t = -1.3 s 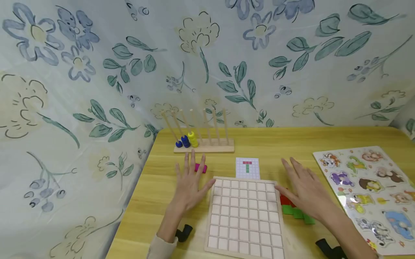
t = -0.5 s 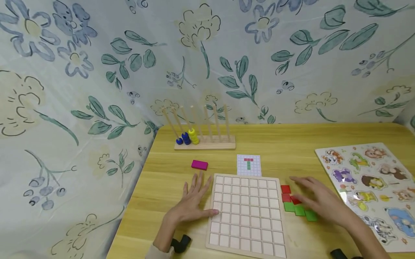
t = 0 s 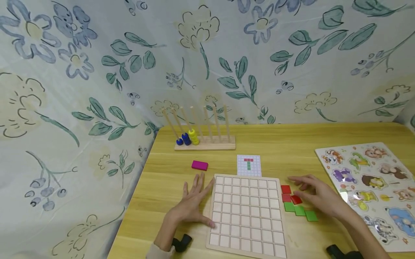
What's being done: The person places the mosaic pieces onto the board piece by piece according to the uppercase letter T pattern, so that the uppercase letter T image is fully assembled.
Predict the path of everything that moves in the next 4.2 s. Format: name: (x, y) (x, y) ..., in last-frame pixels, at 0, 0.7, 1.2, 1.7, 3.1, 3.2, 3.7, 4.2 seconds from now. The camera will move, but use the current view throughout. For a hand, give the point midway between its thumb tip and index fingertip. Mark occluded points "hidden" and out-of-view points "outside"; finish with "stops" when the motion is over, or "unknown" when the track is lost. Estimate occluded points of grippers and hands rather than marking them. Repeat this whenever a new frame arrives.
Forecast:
red square tile: (286, 189) (286, 189) (286, 189) (286, 188) (258, 188) (256, 188) (254, 190) (254, 190)
right hand: (294, 186) (292, 189) (291, 189) (291, 189) (262, 189) (260, 189) stops

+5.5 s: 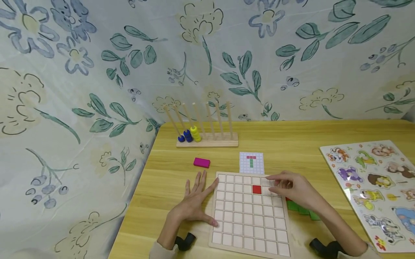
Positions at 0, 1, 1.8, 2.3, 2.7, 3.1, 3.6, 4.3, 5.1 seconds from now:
red square tile: hidden (301, 199) (301, 195) (301, 193) (300, 192) (301, 190) (285, 185) (250, 187) (247, 186)
right hand: (272, 185) (307, 199) (306, 198) (306, 195) (307, 195) (307, 193) (292, 188) (256, 189) (252, 189)

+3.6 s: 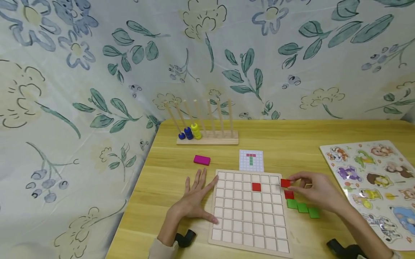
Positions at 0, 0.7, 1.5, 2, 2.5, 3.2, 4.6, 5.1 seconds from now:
red square tile: (285, 183) (250, 184) stops
right hand: (291, 186) (256, 187) (252, 187) (252, 188) (253, 188) (253, 188) (302, 191) (296, 193)

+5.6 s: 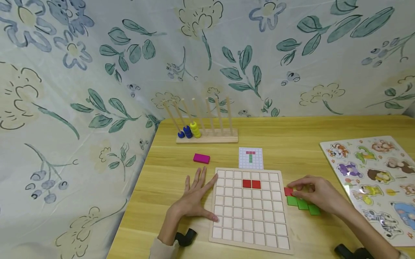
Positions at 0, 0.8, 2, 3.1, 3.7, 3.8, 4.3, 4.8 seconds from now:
red square tile: (289, 191) (289, 188) (289, 181) (238, 181) stops
right hand: (294, 192) (295, 188) (296, 184) (243, 182) stops

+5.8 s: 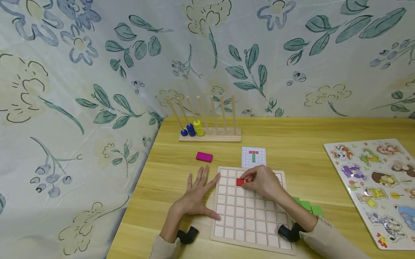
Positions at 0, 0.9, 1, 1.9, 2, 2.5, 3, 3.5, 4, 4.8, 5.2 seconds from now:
green square tile: (306, 205) (306, 205) (306, 205) (306, 205) (306, 205) (306, 205) (310, 197) (293, 187) (259, 189) (250, 192) (250, 192)
right hand: (246, 184) (302, 196) (306, 199) (309, 206) (309, 206) (311, 206) (314, 199) (297, 189) (263, 192) (255, 195) (255, 195)

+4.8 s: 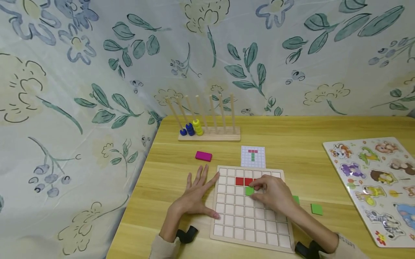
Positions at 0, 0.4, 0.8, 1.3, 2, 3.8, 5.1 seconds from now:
green square tile: (316, 209) (316, 209) (316, 209) (316, 209) (316, 209) (317, 207) (253, 200)
right hand: (254, 194) (255, 194) (254, 194) (272, 187) (321, 204) (323, 210) (256, 202)

